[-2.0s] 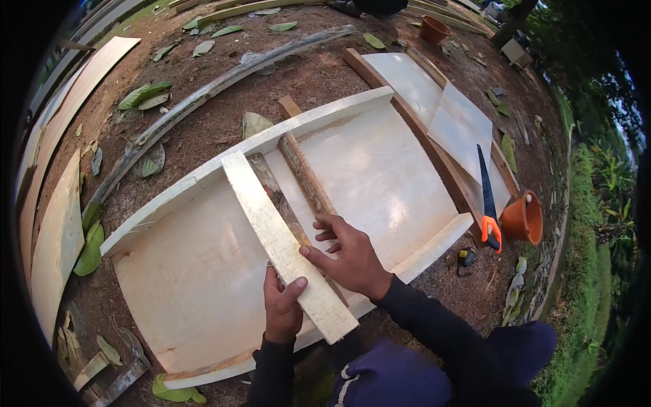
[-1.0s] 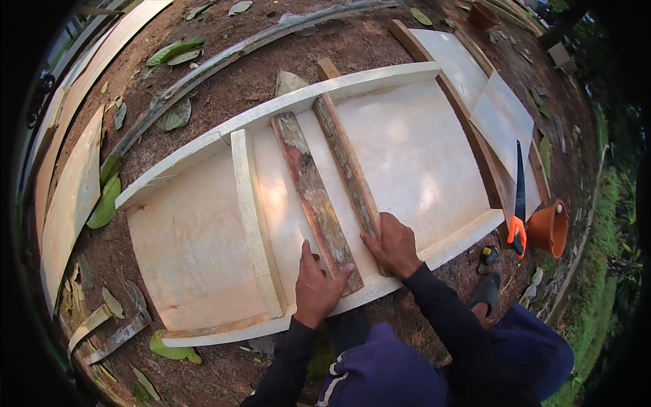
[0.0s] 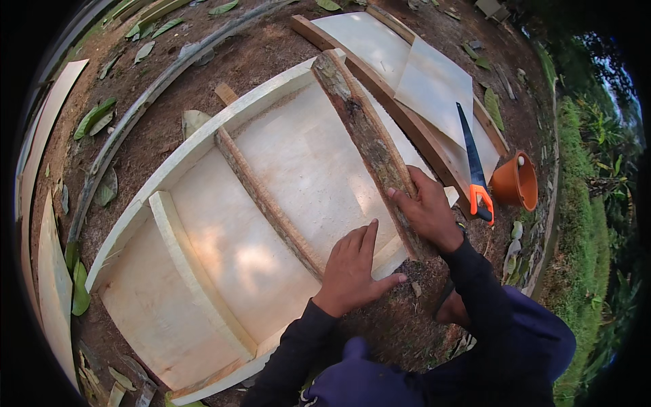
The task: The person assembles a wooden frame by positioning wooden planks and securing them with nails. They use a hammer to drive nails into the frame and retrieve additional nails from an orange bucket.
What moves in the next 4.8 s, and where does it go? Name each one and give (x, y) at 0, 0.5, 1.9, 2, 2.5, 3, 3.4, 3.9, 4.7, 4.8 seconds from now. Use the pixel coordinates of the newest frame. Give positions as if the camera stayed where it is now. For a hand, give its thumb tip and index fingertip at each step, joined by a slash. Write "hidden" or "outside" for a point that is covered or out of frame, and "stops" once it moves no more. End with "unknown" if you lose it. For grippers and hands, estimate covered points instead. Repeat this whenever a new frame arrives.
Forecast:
wide bark-edged plank: (374, 151) (377, 125) (386, 166) (383, 165) (386, 161) (405, 159) (340, 185) (294, 202) (277, 197) (275, 191)
wooden frame with plywood base: (259, 224) (259, 224) (259, 224) (259, 224) (240, 248) (239, 256) (217, 279) (194, 294) (211, 287) (211, 287)
left hand: (401, 279)/(372, 220) (375, 276)/(380, 250) (368, 312)/(364, 291) (363, 319)/(360, 297) (191, 377)/(193, 389) (206, 391)/(198, 400) (196, 406)/outside outside (137, 258)/(115, 248) (185, 197)/(167, 178)
right hand: (394, 190)/(399, 176) (391, 155)/(400, 146) (391, 180)/(390, 177) (388, 184)/(386, 175) (393, 178)/(391, 172) (408, 170)/(399, 164) (343, 216)/(345, 202) (306, 238)/(310, 213) (303, 244)/(307, 222) (304, 238)/(306, 217)

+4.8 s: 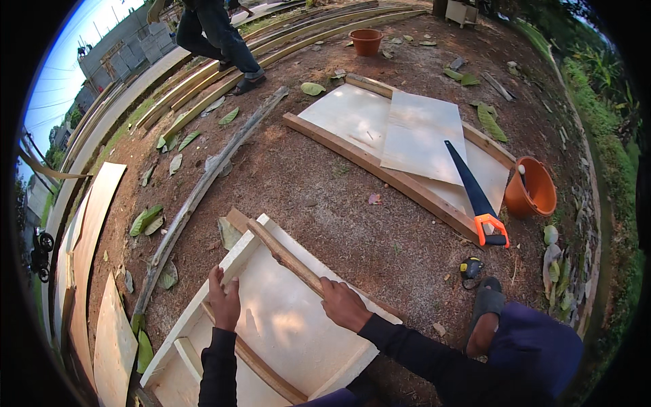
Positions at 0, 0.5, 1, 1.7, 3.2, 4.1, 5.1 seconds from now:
wide bark-edged plank: (300, 269) (304, 271) (311, 269) (312, 282) (328, 279) (327, 280) (323, 275)
left hand: (233, 280)/(218, 268) (253, 228)/(249, 219) (270, 235)/(259, 220) (266, 229)/(253, 211) (263, 228)/(255, 213) (265, 225)/(247, 211) (270, 232)/(254, 215)
right hand: (327, 301)/(325, 285) (331, 308)/(330, 287) (339, 303)/(338, 281) (351, 285)/(354, 269) (380, 327)/(385, 308) (391, 314)/(393, 310) (385, 326)/(390, 315)

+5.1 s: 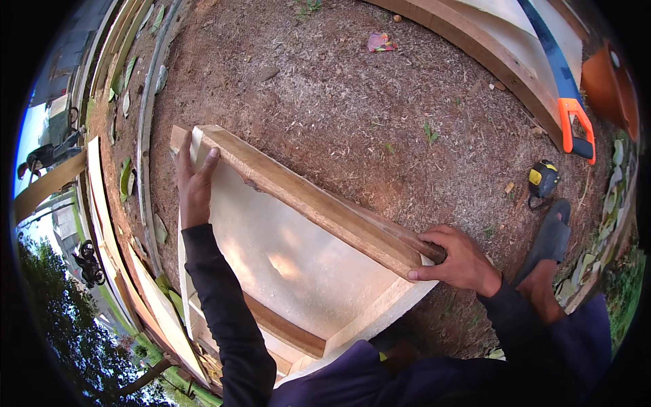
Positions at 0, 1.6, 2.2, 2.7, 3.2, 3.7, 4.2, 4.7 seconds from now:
wide bark-edged plank: (307, 199) (317, 191) (323, 188) (323, 189) (314, 198) stops
red and blue claw hammer: hidden hidden hidden hidden hidden (286, 115) (272, 137) (281, 128)
left hand: (215, 150)/(192, 132) (221, 133)/(196, 123) (227, 133)/(198, 123) (220, 133)/(196, 124) (221, 141)/(195, 129) stops
right hand: (412, 277)/(421, 241) (552, 47)/(568, 34) unknown

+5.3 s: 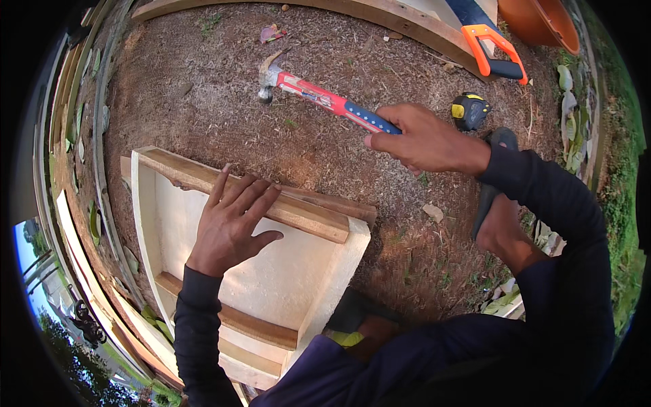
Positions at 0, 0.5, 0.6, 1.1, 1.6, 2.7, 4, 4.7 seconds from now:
wide bark-edged plank: (244, 195) (253, 184) (245, 183) (242, 182) (224, 155) stops
red and blue claw hammer: (325, 101) (328, 110) (316, 104) (460, 99) (551, 207) hidden (565, 137) (561, 133)
bunch of metal nails: hidden hidden hidden hidden (512, 19) (512, 19) (512, 35) (507, 30)
left hand: (272, 235)/(269, 185) (272, 229)/(280, 200) (268, 231)/(277, 201) (277, 245)/(279, 189) (539, 313)/(507, 305) (601, 102)/(589, 126) (508, 33)/(504, 39) (510, 37)/(503, 39)
right hand: (372, 143)/(389, 148) (375, 146)/(386, 150) (368, 140)/(378, 146) (496, 161)/(513, 183) (549, 234)/(550, 237) unknown

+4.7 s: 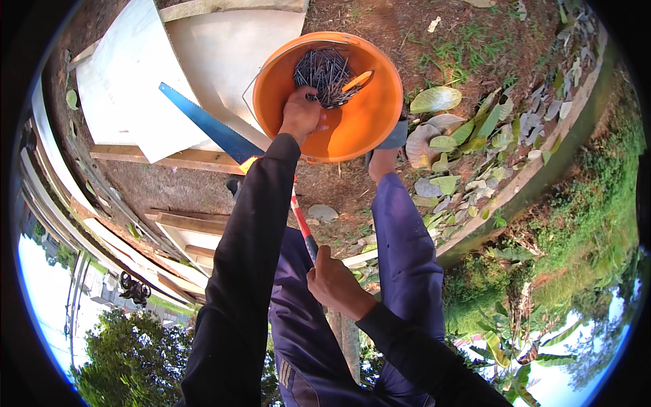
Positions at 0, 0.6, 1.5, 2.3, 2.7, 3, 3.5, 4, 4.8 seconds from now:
red and blue claw hammer: (303, 226) (308, 237) (306, 234) (302, 224) (301, 225) (301, 225) (303, 228) (302, 225) (308, 241)
bunch of metal nails: (314, 95) (315, 81) (317, 77) (322, 91) (315, 88) (315, 85) (323, 80) (325, 84) (327, 83)
left hand: (318, 103)/(320, 95) (310, 80)/(304, 79) (311, 75)/(308, 64) (324, 86)/(325, 82) (318, 82)/(320, 88) (313, 77)/(315, 82) (321, 70)/(324, 70) (324, 73)/(334, 66) (337, 95)/(308, 89)

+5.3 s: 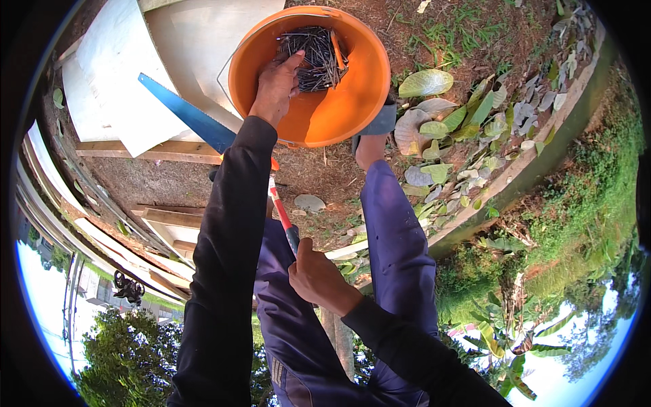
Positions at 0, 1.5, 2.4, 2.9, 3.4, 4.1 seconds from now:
bunch of metal nails: (302, 63) (303, 74) (309, 58) (290, 55) (312, 60) (292, 56)
left hand: (303, 55)/(301, 62) (306, 76)/(303, 80) (319, 71)/(318, 62) (298, 51)/(292, 43) (338, 78)/(324, 63) (297, 59)/(289, 54)
right hand: (294, 264)/(305, 264) (294, 268)/(304, 267) (288, 266)/(301, 255) (286, 265)/(300, 253) (290, 266)/(302, 251) (291, 266)/(302, 267)

